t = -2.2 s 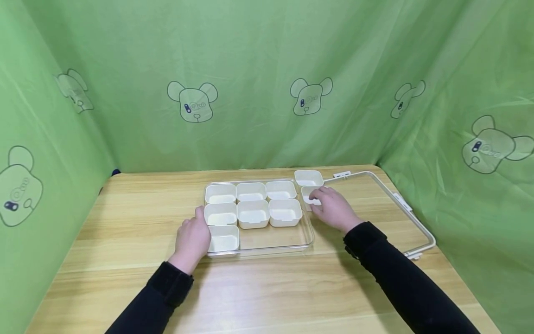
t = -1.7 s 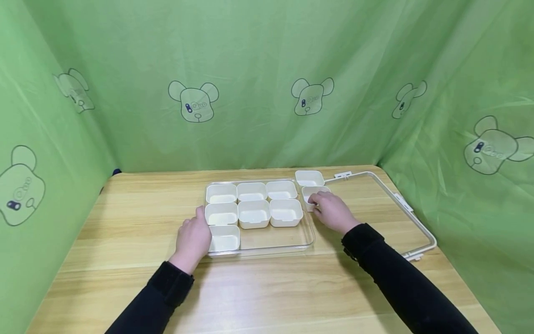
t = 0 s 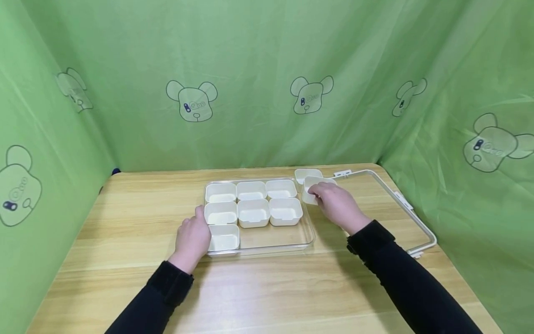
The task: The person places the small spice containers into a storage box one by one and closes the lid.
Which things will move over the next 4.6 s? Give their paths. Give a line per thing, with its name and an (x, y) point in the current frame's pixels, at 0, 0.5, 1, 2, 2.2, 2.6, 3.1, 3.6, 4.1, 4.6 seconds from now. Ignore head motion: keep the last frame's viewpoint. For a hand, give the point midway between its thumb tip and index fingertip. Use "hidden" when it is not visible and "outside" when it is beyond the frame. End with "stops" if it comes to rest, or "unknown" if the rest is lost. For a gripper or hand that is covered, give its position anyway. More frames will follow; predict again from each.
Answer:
small cream spice container: (318, 191) (305, 194) (287, 205) (260, 227) (257, 230) stops
right hand: (325, 195) (312, 200) (295, 212) (268, 236) (266, 238) (263, 241) (263, 241) (261, 244) (267, 235) (287, 214)

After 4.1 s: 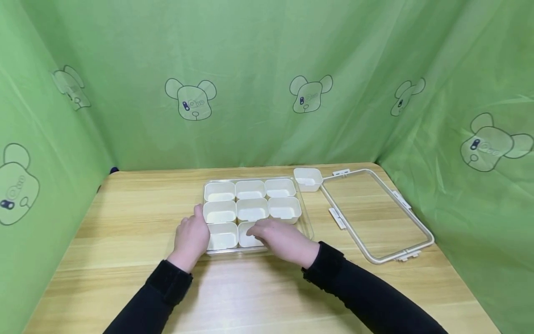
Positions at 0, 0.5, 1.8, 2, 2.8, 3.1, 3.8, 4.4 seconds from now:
right hand: (265, 235) (286, 213) (315, 182) (313, 183) (316, 185) (317, 184) (321, 175) (317, 180)

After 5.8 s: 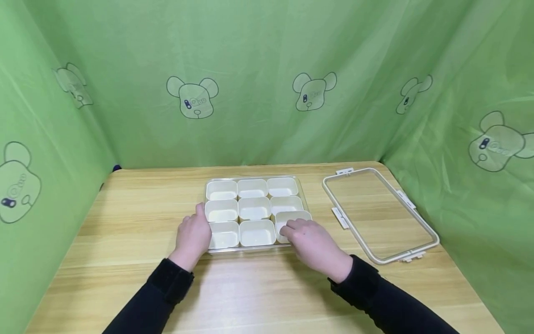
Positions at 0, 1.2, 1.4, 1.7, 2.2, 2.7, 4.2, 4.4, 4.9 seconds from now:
right hand: (301, 235) (298, 241) (298, 242) (295, 243) (300, 236) (321, 221) (364, 226) stops

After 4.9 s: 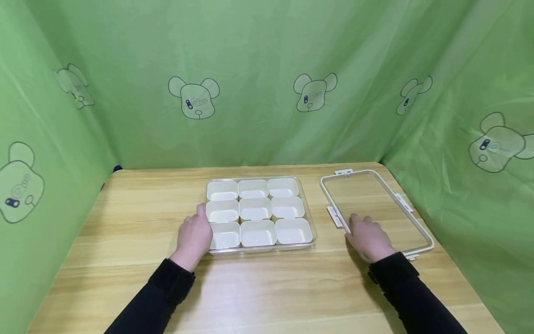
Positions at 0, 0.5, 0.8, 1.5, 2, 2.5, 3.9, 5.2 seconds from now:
right hand: (361, 225) (356, 224) (355, 224) (355, 222) (356, 220) (362, 220) (399, 205) (418, 206)

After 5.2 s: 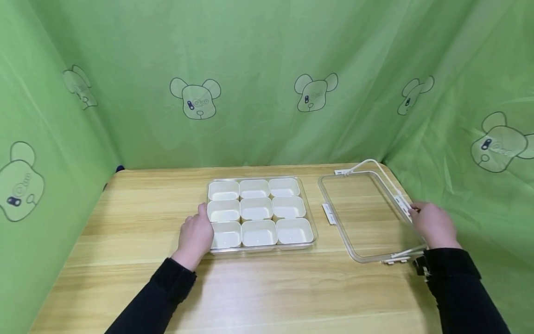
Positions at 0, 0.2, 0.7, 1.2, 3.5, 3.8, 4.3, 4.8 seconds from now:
right hand: (419, 206) (420, 206) (435, 212) (432, 225) (438, 221) (436, 218) (425, 211) (404, 201)

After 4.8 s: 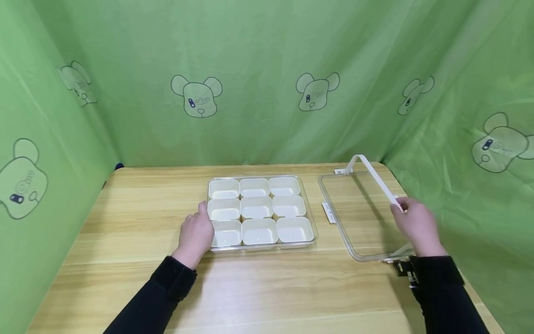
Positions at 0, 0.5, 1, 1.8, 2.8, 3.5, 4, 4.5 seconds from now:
clear box lid with white handle: (371, 213) (371, 214) (372, 214) (373, 215) (372, 209) (357, 205) (339, 202) (321, 204)
right hand: (404, 201) (399, 202) (403, 204) (406, 202) (413, 198) (399, 189) (382, 185) (364, 182)

